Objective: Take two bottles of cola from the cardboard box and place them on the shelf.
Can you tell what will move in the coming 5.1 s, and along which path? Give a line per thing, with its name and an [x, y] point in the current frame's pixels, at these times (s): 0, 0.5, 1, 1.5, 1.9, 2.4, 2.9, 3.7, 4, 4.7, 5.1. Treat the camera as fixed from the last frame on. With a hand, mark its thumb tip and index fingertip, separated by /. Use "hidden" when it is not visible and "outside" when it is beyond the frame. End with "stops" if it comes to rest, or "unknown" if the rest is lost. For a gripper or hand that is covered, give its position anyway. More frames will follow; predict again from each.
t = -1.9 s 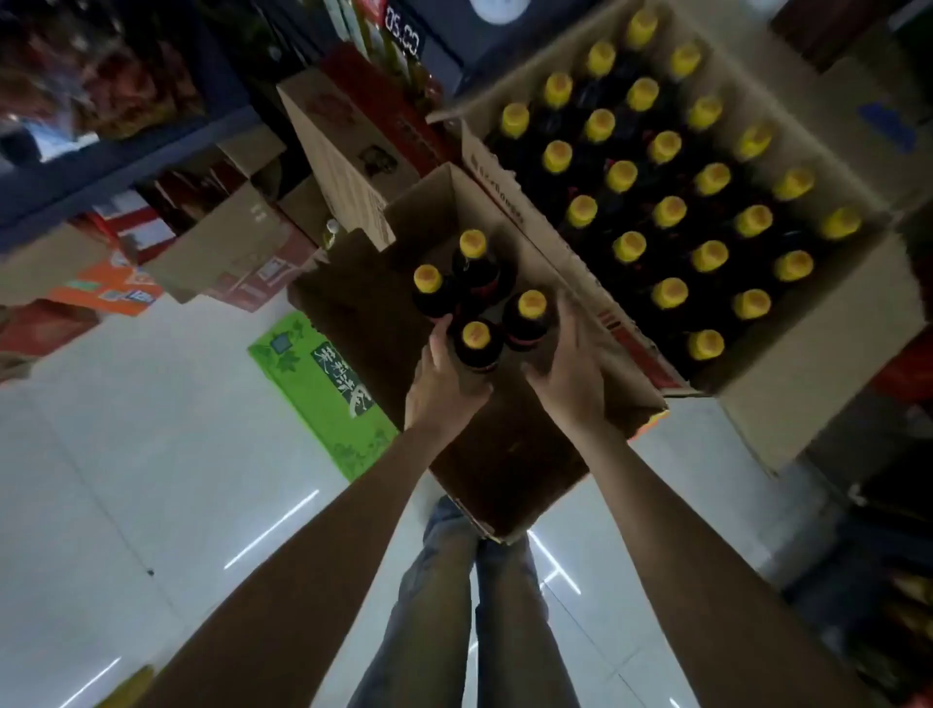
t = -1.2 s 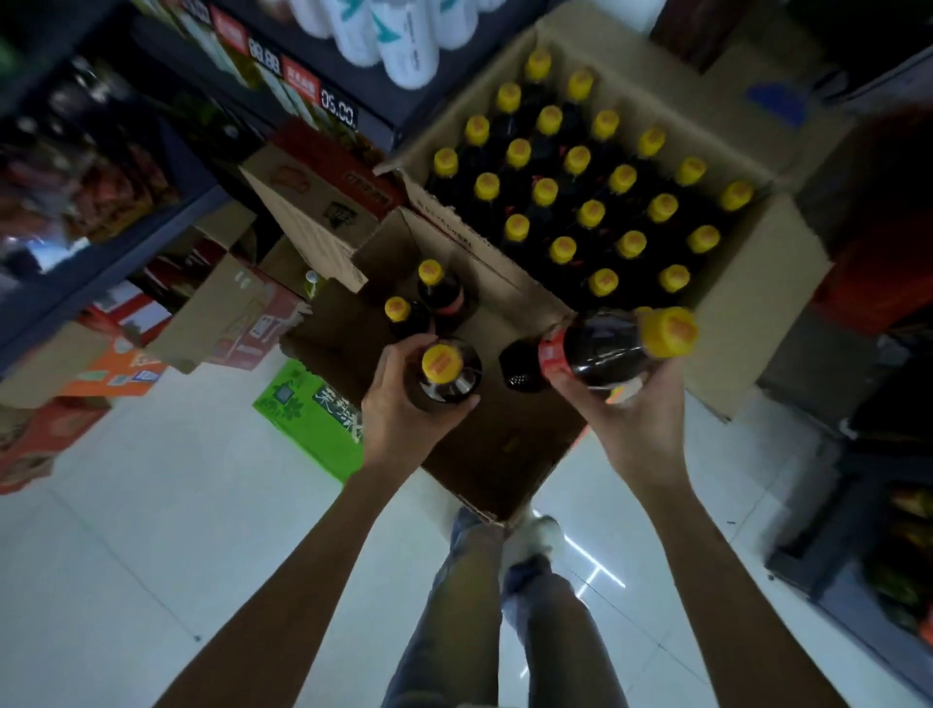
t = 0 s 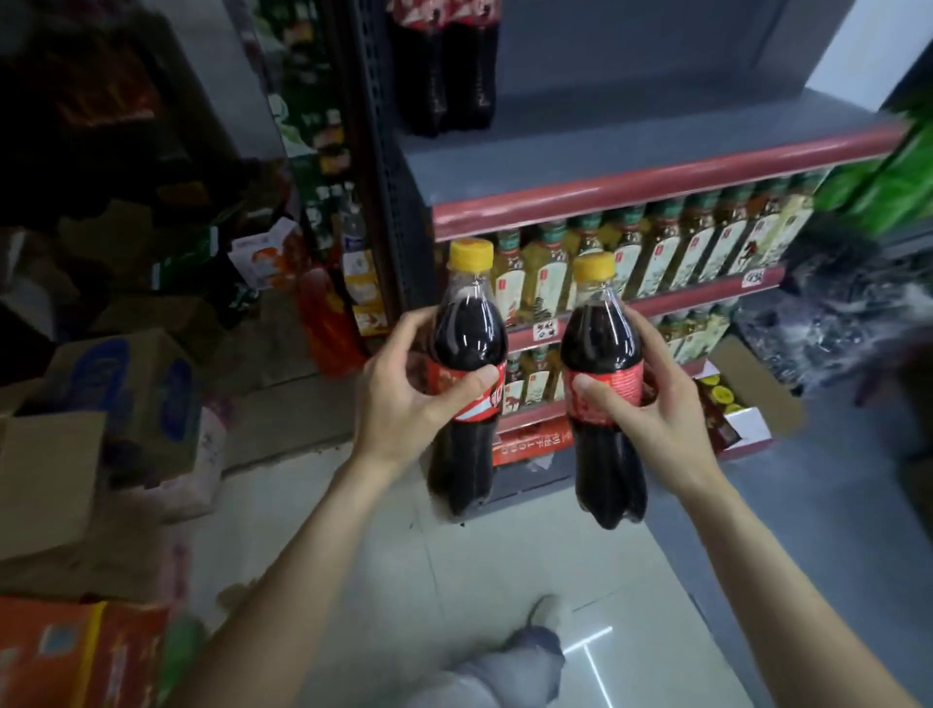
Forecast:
yellow-capped cola bottle: [466, 382] [706, 138] outside outside outside outside stops
yellow-capped cola bottle: [604, 394] [809, 166] outside outside outside outside stops
left hand: [491, 367]/[459, 312] [786, 91]/[745, 52] outside outside outside outside [806, 97]/[786, 90] [223, 707]/outside outside outside outside
right hand: [571, 385]/[604, 304] [845, 98]/[842, 42] outside outside outside outside [814, 80]/[813, 57] [300, 566]/[275, 557] [33, 628]/[26, 611] outside outside

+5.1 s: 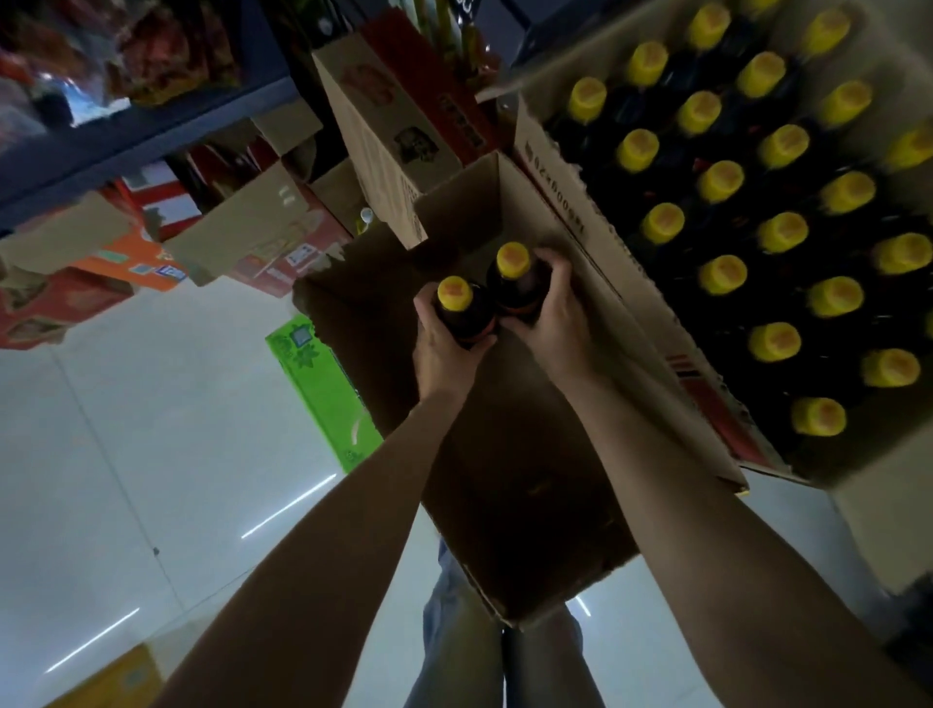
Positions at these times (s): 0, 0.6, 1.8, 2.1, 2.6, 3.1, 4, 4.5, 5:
yellow-capped cola bottle: [462, 311] [436, 432] hidden hidden hidden hidden hidden hidden hidden
yellow-capped cola bottle: [518, 280] [614, 412] hidden hidden hidden hidden hidden hidden hidden
left hand: [493, 337]/[439, 290] [480, 505]/[414, 366] unknown
right hand: [506, 320]/[538, 260] [561, 476]/[680, 382] unknown

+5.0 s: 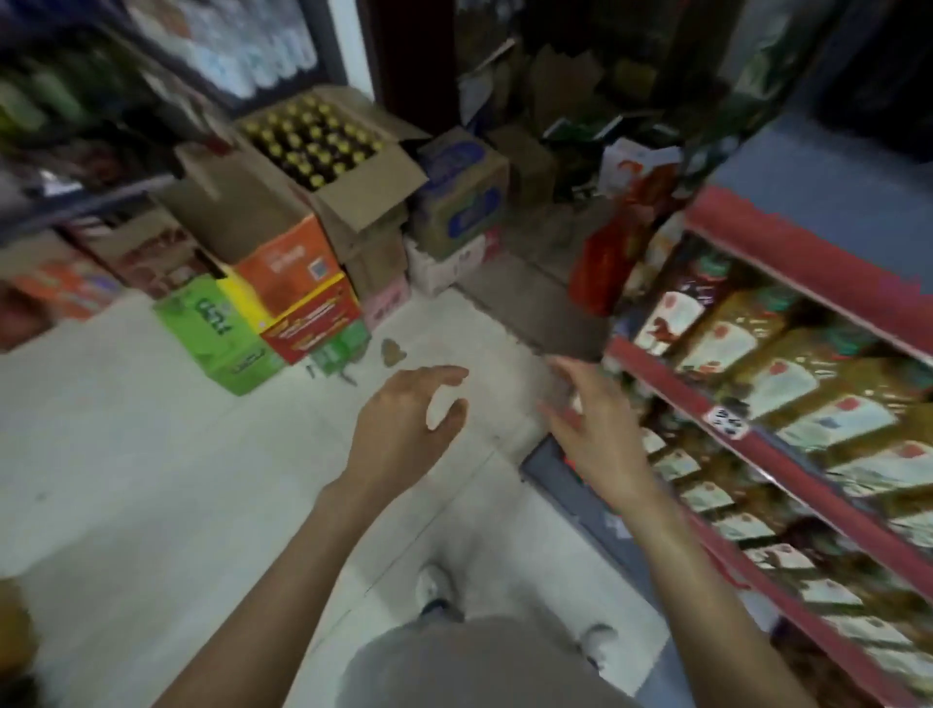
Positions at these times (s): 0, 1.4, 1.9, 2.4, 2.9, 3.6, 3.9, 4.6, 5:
yellow-capped cola bottle: hidden [286, 172] [293, 182] [247, 97] [284, 118] [659, 251] outside outside outside
yellow-capped cola bottle: hidden [302, 191] [302, 184] [283, 105] [324, 149] [735, 371] outside hidden outside
left hand: [463, 401]/[463, 375] [280, 178]/[277, 167] [295, 187]/[292, 180] [255, 98]/[261, 100] [295, 94]/[313, 100] [767, 175]/[787, 198] outside unknown
right hand: [536, 397]/[542, 361] [304, 195]/[306, 182] [296, 190]/[304, 181] [285, 100]/[301, 102] [339, 137]/[350, 134] [822, 280]/[840, 304] outside unknown

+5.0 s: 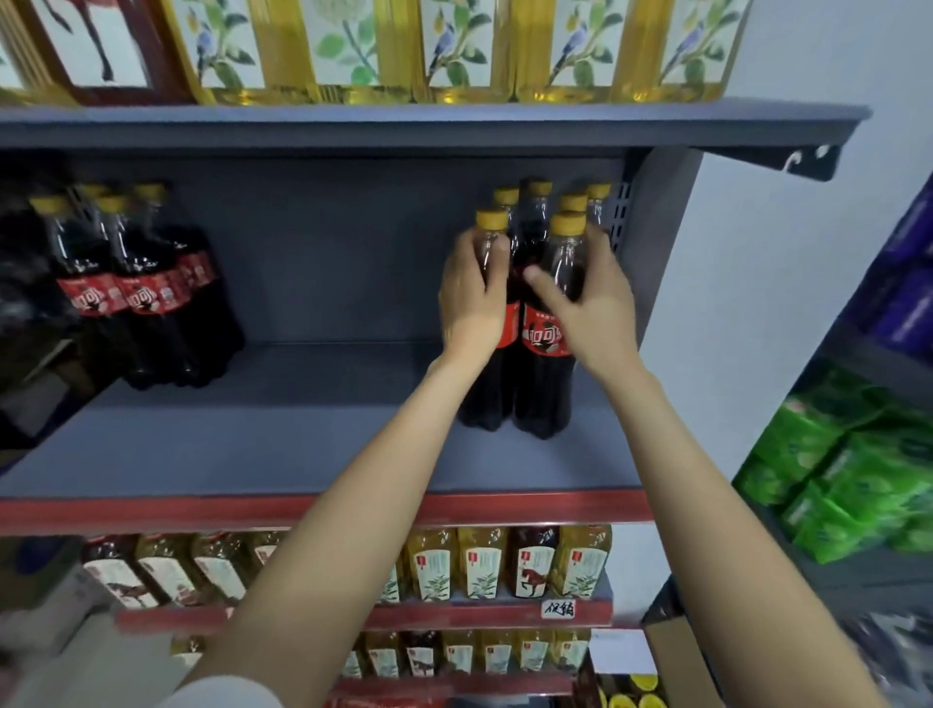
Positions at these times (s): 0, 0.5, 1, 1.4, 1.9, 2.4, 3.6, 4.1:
yellow-capped cola bottle: [493, 321] [503, 312] stops
yellow-capped cola bottle: [551, 328] [571, 318] [568, 296] stops
left hand: [500, 240]/[489, 236] [523, 351]/[465, 274] [461, 361]/[433, 313] outside outside outside outside outside
right hand: [528, 264]/[570, 229] [537, 339]/[610, 256] [500, 371]/[514, 339] [62, 617]/[66, 592] outside outside outside outside

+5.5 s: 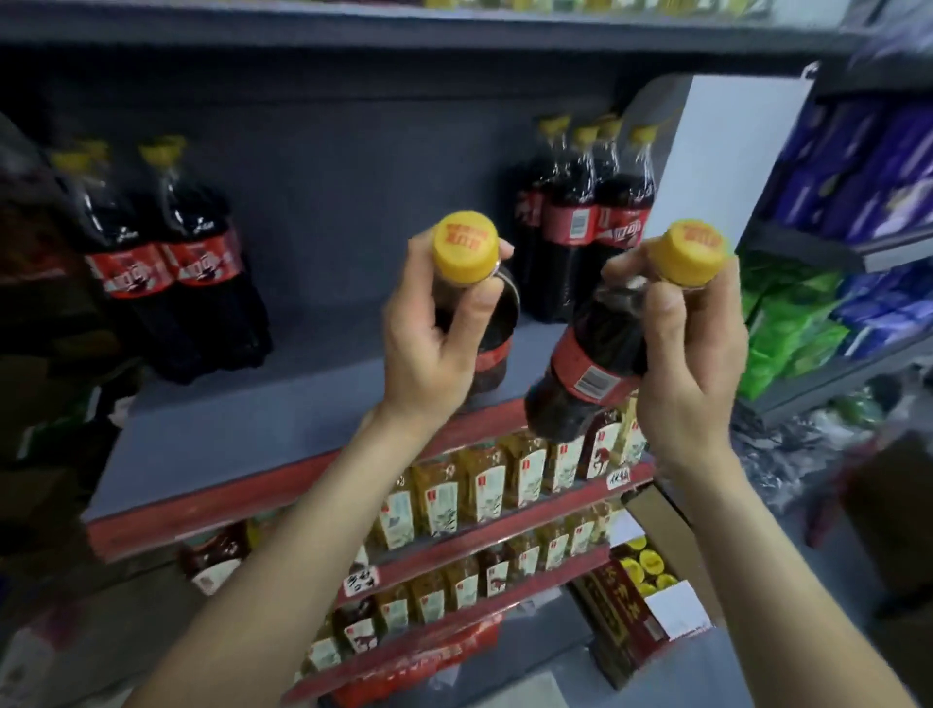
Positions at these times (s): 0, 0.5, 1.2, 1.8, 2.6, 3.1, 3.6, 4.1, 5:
yellow-capped cola bottle: [475, 314] [525, 238] [507, 226] [482, 212] [487, 204] stops
yellow-capped cola bottle: [605, 350] [689, 226] [643, 230] [651, 206] [662, 153] stops
left hand: [483, 261]/[490, 245] [562, 161]/[538, 170] [543, 222]/[500, 177] [516, 209]/[474, 172] [519, 291]/[511, 273] outside outside outside outside
right hand: [670, 267]/[642, 255] [694, 144]/[685, 147] [597, 278]/[668, 196] [625, 235]/[670, 178] [616, 278]/[616, 273] outside outside outside outside

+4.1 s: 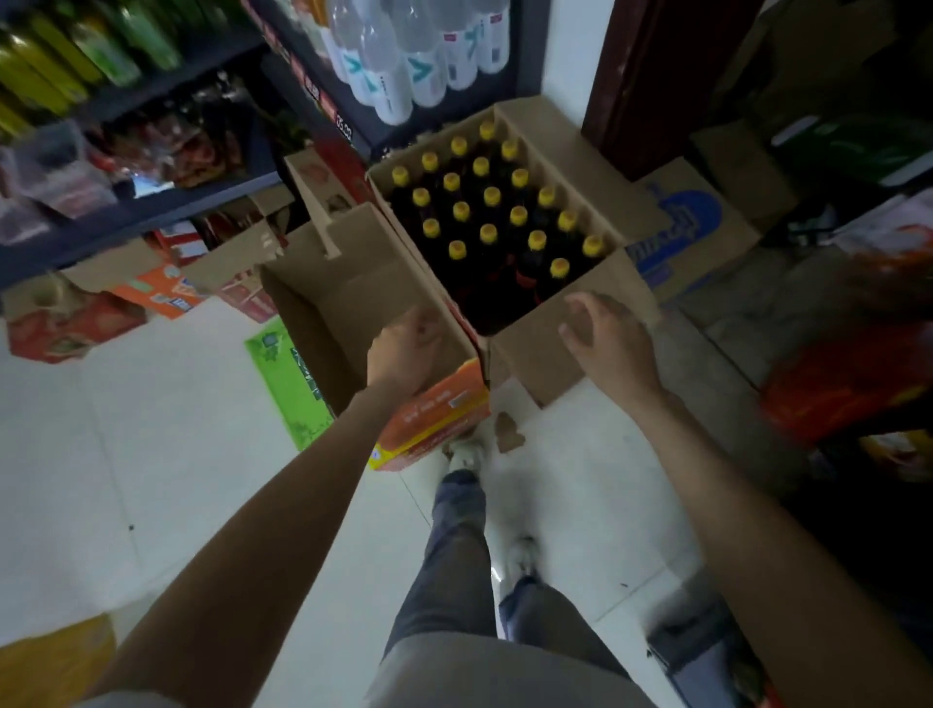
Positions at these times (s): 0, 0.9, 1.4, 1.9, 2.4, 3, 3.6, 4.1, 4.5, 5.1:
yellow-capped cola bottle: [458, 258] [458, 250] [440, 164] [537, 320] outside hidden hidden hidden hidden hidden
yellow-capped cola bottle: [557, 277] [550, 268] [544, 183] [633, 418] outside hidden hidden hidden hidden hidden
left hand: [440, 334]/[439, 316] [465, 262]/[453, 243] [446, 166]/[439, 150] [596, 292]/[594, 304] outside unknown
right hand: [564, 325]/[568, 300] [541, 275]/[552, 257] [547, 173]/[577, 162] [663, 370]/[661, 385] outside unknown

